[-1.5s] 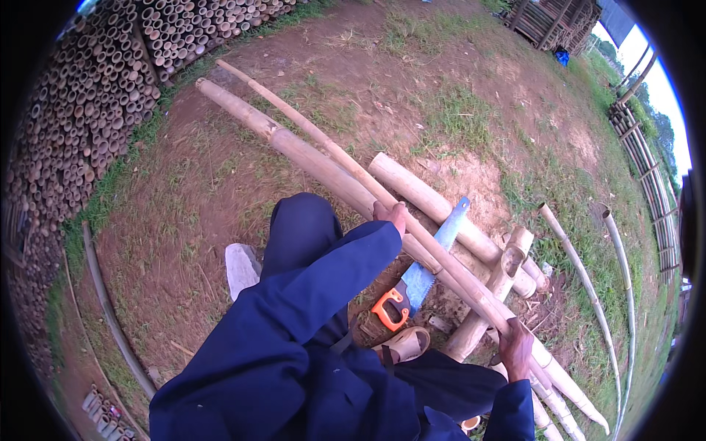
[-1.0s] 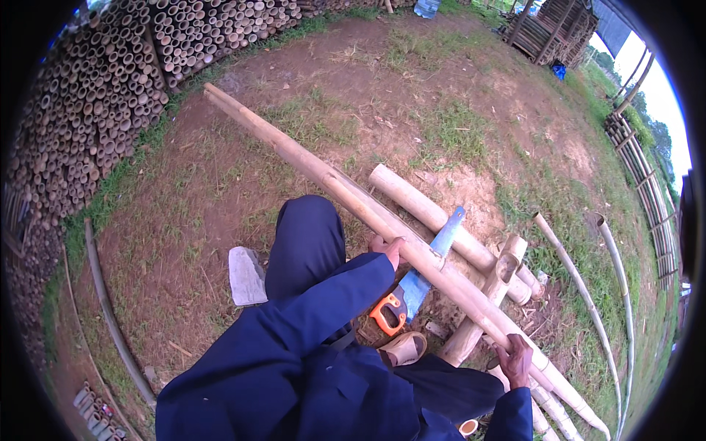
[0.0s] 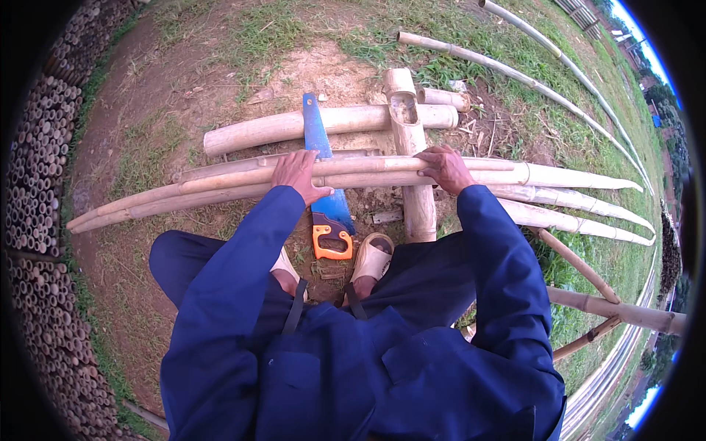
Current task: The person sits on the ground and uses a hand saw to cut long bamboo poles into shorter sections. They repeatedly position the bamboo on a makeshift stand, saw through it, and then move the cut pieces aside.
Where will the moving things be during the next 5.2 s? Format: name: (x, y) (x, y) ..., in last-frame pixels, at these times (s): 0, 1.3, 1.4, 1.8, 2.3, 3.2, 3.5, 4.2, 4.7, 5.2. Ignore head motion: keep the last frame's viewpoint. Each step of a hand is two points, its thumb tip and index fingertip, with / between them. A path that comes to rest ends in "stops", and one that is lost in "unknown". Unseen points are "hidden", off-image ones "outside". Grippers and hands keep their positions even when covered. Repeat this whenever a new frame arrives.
hand saw with orange handle: (325, 194) (325, 194) (325, 194) (325, 194) (322, 190) (318, 191) (315, 193) (350, 213) (400, 286) (513, 283)
thin bamboo measuring stick: (270, 174) (300, 154) (287, 149) (263, 155) (240, 159) (255, 154) (293, 143) (301, 139) (302, 138) (294, 138)
long thick bamboo pole: (386, 179) (425, 164) (406, 160) (387, 167) (370, 162) (388, 158) (375, 149) (381, 148) stops
left hand: (330, 190)/(314, 152) (346, 175)/(345, 144) (319, 173)/(320, 140) (294, 179)/(297, 148) (294, 179)/(296, 148) (293, 175)/(294, 139) (285, 171)/(289, 134) (291, 167)/(295, 128) stops
right hand: (422, 174)/(417, 156) (368, 165)/(367, 145) (339, 158)/(339, 141) (309, 159)/(308, 142) (324, 251)/(320, 244) (318, 254)/(319, 246) (314, 264)/(315, 247) (360, 280)/(358, 270) (423, 349)/(430, 332) (501, 383)/(510, 369)

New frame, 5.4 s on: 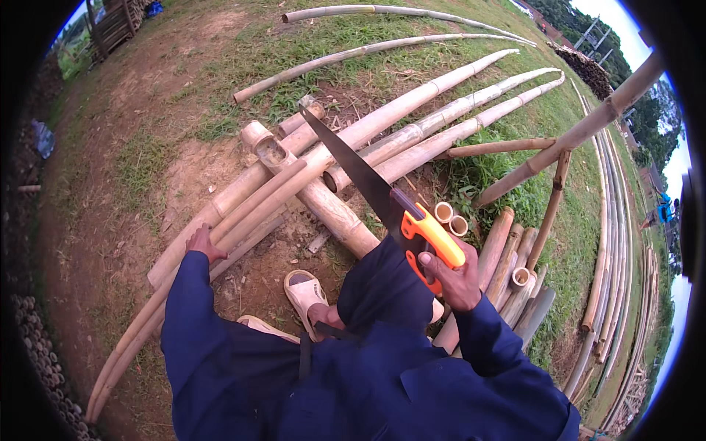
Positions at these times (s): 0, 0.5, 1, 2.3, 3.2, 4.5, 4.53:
hand saw with orange handle: (383, 198) (334, 181) (332, 186) (326, 179) (318, 165) (344, 199) (354, 206)
thin bamboo measuring stick: (193, 252) (193, 266) (197, 259) (218, 236) (221, 231) (220, 236) (220, 237)
long thick bamboo pole: (289, 187) (293, 192) (298, 188) (301, 182) stops
left hand: (226, 257)/(209, 227) (223, 265)/(212, 237) (235, 258)/(215, 223) (279, 213)/(261, 196) stops
right hand: (419, 256)/(418, 233) (363, 219)/(362, 210) (357, 225)/(358, 222) (349, 216)/(348, 214) (343, 202)/(346, 203) (375, 238)/(371, 227) (385, 246)/(379, 234)

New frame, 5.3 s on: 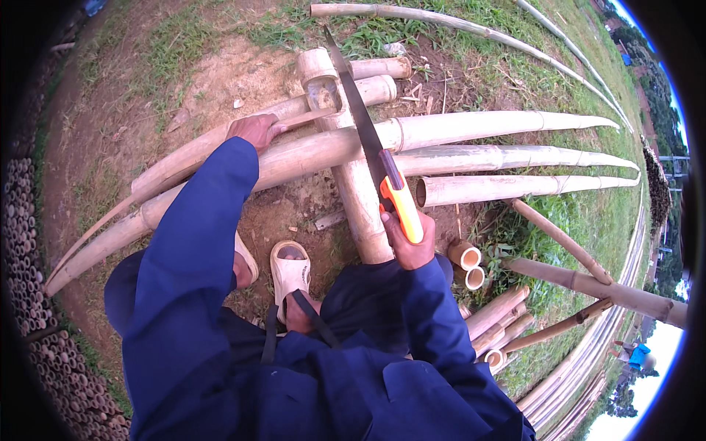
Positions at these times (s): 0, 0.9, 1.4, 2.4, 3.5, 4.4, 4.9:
hand saw with orange handle: (375, 149) (375, 161) (320, 179) (328, 187) (326, 169) (320, 177) (333, 222)
thin bamboo measuring stick: (190, 171) (149, 205) stops
long thick bamboo pole: (344, 144) (346, 152) (309, 161) (314, 156) (312, 157) (313, 155) (317, 153)
left hand: (286, 129)/(274, 125) (313, 181)/(305, 151) (273, 194)/(264, 158) (277, 186)/(268, 154) (281, 190)/(271, 155) (278, 151)/(263, 154) (277, 151)/(264, 157)
right hand: (383, 216)/(384, 214) (377, 232)/(378, 223) (324, 247)/(327, 240) (334, 262)/(338, 260) (332, 230)/(336, 230) (311, 238)/(322, 223) (332, 293)/(337, 276)

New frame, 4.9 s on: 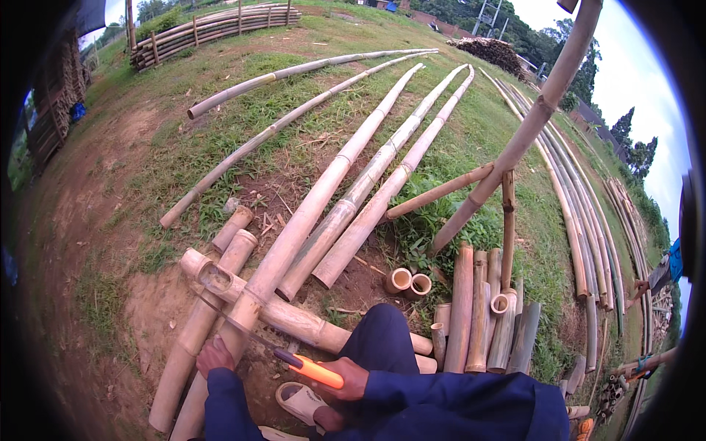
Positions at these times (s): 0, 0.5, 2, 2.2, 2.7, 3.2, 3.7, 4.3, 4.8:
hand saw with orange handle: (274, 349) (309, 371) (244, 328) (321, 363) (249, 327) (322, 364) (280, 347) (309, 357) (270, 342)
right hand: (315, 388)/(310, 377) (347, 403)/(342, 396) (288, 364)/(289, 359) (364, 399)/(351, 383) (289, 361)/(289, 357) (366, 398)/(354, 384) (326, 380)/(323, 373) (352, 392)/(343, 380) (320, 378)/(317, 372)

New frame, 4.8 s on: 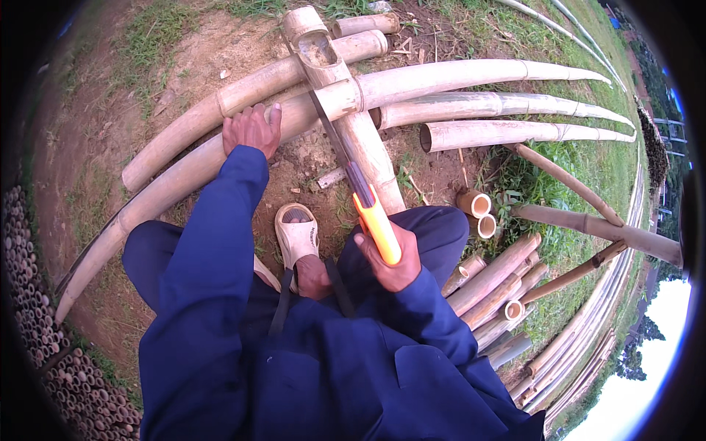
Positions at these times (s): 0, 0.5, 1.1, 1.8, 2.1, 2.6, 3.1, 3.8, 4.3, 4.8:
hand saw with orange handle: (344, 158) (340, 148) (349, 161) (380, 226) (331, 118) (334, 117) (340, 136) (331, 122) (330, 112) (331, 107)
right hand: (362, 240)/(365, 230) (358, 229)/(361, 222) (364, 239)/(368, 228) (393, 294)/(394, 270) (348, 200)/(353, 195) (343, 184)/(348, 184) (356, 213)/(359, 209) (346, 195)/(352, 190) (340, 183)/(348, 186) (343, 175)/(350, 179)

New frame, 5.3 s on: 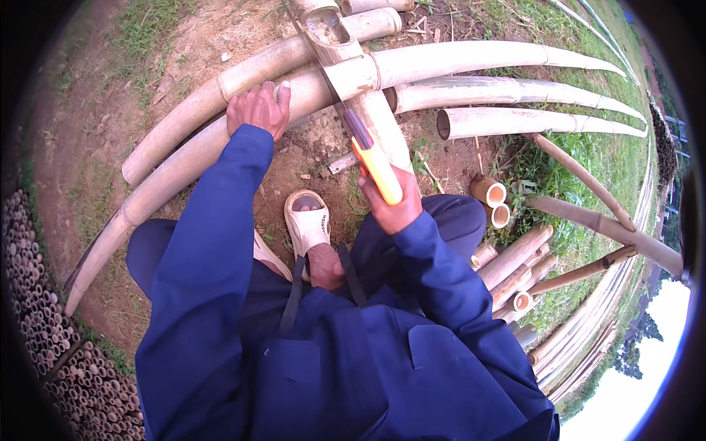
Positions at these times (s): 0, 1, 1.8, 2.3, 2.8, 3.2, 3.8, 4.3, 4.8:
hand saw with orange handle: (344, 110) (372, 192) (332, 101) (322, 93) (331, 109) (335, 103) (349, 112) (374, 178) (377, 200)
right hand: (364, 192)/(369, 188) (392, 263)/(393, 240) (349, 176)/(357, 175) (338, 158)/(346, 155) (340, 181)/(350, 173) (342, 166)/(351, 161) (356, 185)/(360, 178) (382, 254)/(385, 237) (394, 275)/(396, 262)

